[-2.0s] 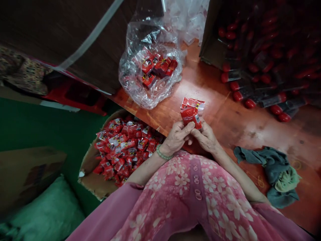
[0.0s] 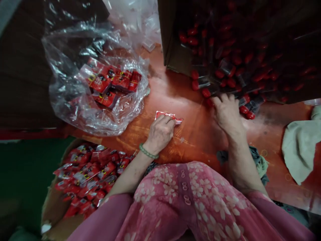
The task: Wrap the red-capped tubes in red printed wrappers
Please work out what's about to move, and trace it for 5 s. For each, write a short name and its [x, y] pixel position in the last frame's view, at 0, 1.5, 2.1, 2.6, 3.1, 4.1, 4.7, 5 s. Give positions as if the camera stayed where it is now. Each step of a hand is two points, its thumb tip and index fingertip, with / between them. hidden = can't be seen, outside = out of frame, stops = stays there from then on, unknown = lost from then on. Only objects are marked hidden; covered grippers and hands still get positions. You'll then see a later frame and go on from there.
red-capped clear tube: [215, 102] [188, 135] [188, 140] [184, 136] [179, 131] [170, 124] [173, 119] [171, 120]
red printed wrapper: [170, 119] [177, 136] [178, 143] [174, 139] [167, 126] [162, 115] [166, 113] [165, 114]
left hand: [175, 123]/[174, 126] [182, 137]/[178, 138] [181, 144]/[180, 144] [182, 138]/[177, 143] [171, 131]/[174, 132] [171, 119]/[175, 124] [175, 118]/[176, 123] [175, 118]/[178, 118]
right hand: [215, 107]/[207, 100] [186, 140]/[178, 134] [186, 145]/[178, 140] [182, 139]/[178, 138] [178, 129]/[176, 126] [174, 122]/[172, 117] [175, 127]/[176, 119] [176, 129]/[178, 117]

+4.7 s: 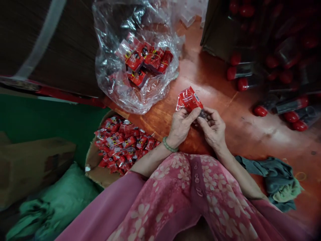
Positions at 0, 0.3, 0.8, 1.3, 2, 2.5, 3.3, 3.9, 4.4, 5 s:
red-capped clear tube: [197, 109] [195, 109] [196, 115] [118, 149] hidden hidden hidden hidden hidden hidden
red printed wrapper: [191, 100] [190, 101] [193, 112] [120, 147] hidden hidden hidden hidden hidden hidden
red-capped clear tube: [249, 83] [249, 83] [249, 83] [249, 83] [249, 83] [249, 85] [211, 118] [204, 129] [205, 128] [206, 121]
red printed wrapper: [185, 107] [185, 107] [185, 107] [185, 107] [186, 107] [189, 108] [189, 118] [191, 129] [189, 128] [189, 121]
left hand: [200, 108]/[198, 114] [201, 107]/[202, 109] [203, 120]/[205, 124] [125, 154]/[125, 145] [189, 118]/[194, 110] [194, 118]/[196, 113] [193, 121]/[189, 121] [195, 129]/[191, 130] [200, 134]/[197, 130] [202, 125]/[201, 126]
right hand: [197, 118]/[199, 109] [198, 120]/[201, 108] [195, 127]/[201, 115] [191, 118]/[191, 111] [192, 118]/[189, 113] [249, 93]/[245, 81] [209, 124]/[203, 117] [201, 133]/[195, 126] [200, 133]/[194, 130] [201, 127]/[197, 123]

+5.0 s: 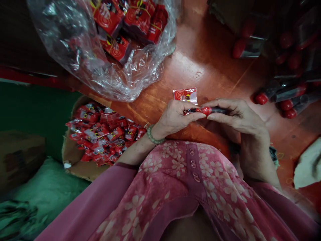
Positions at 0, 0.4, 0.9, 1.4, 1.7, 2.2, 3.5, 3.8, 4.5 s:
red-capped clear tube: [214, 111] [213, 111] [214, 103] [200, 93] [200, 88] [197, 83] [208, 86] [210, 88] [81, 145]
red printed wrapper: [196, 111] [197, 112] [200, 92] [184, 74] [193, 66] [190, 65] [203, 80] [206, 84] [84, 142]
left hand: [206, 115]/[203, 116] [207, 115]/[202, 119] [200, 110]/[201, 100] [197, 86]/[194, 94] [203, 83]/[200, 95] [197, 75]/[194, 96] [208, 83]/[210, 87] [211, 89]/[213, 91] [102, 140]/[103, 136]
right hand: [206, 118]/[200, 112] [207, 121]/[201, 111] [213, 99]/[214, 97] [202, 102]/[200, 88] [200, 100]/[201, 79] [197, 98]/[198, 76] [198, 101]/[207, 92] [197, 103]/[208, 96] [188, 103]/[190, 90]

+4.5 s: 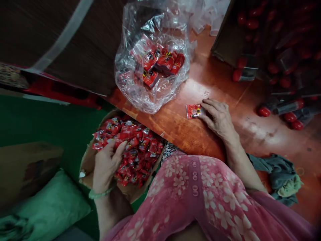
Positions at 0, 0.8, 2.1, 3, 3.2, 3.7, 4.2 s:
red-capped clear tube: [244, 74] [244, 74] [232, 118] [230, 123] [224, 126] [218, 126] [214, 128]
red printed wrapper: [194, 111] [200, 112] [205, 118] [206, 123] [207, 124] [206, 127] [203, 129]
left hand: [127, 145]/[129, 140] [197, 118]/[207, 113] [210, 121]/[207, 121] [206, 123]/[206, 123] [206, 124]/[207, 124] [208, 132]/[207, 125] [210, 134]/[206, 134]
right hand: [199, 115]/[200, 105] [207, 122]/[203, 115] [234, 124]/[223, 118] [232, 129]/[222, 125] [224, 128]/[216, 125] [217, 129]/[209, 126] [214, 130]/[207, 130]

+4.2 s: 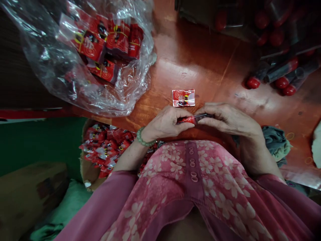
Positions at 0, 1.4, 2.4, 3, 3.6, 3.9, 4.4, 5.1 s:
red-capped clear tube: [198, 118] [193, 90] [188, 89] [193, 96] [190, 106] [169, 122] hidden hidden
red printed wrapper: [187, 120] [175, 79] [179, 81] [179, 86] [185, 99] [168, 117] hidden hidden
red printed wrapper: [184, 98] [184, 98] [184, 98] [184, 98] [184, 98] [184, 98] [184, 98] [195, 99]
left hand: [195, 125]/[192, 124] [192, 95]/[187, 104] [190, 90]/[192, 100] [189, 92]/[193, 96] [196, 105]/[199, 102] [175, 125]/[181, 118] unknown
right hand: [197, 121]/[193, 121] [194, 100]/[189, 96] [187, 102]/[191, 96] [190, 109]/[187, 102] [192, 115]/[195, 109] [180, 134]/[181, 124] [188, 104]/[186, 97] [203, 107]/[199, 103]

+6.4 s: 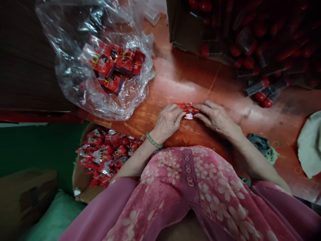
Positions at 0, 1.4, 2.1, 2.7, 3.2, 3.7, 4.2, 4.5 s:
red-capped clear tube: [201, 110] [210, 113] [199, 121] [203, 117] [198, 124] [197, 117] [192, 112] [191, 110]
red printed wrapper: [185, 111] [183, 113] [184, 119] [183, 120] [186, 124] [183, 119] [176, 110] [176, 108]
left hand: [186, 113]/[185, 114] [189, 122]/[184, 120] [189, 125]/[183, 126] [188, 126]/[184, 126] [191, 127]/[185, 127] [189, 122]/[188, 124] [185, 111]/[186, 115] [186, 108]/[186, 111]
right hand: [195, 115]/[191, 108] [205, 118]/[202, 112] [201, 123]/[195, 124] [205, 119]/[199, 118] [202, 124]/[195, 125] [193, 123]/[186, 120] [188, 116]/[185, 109] [187, 112]/[186, 105]

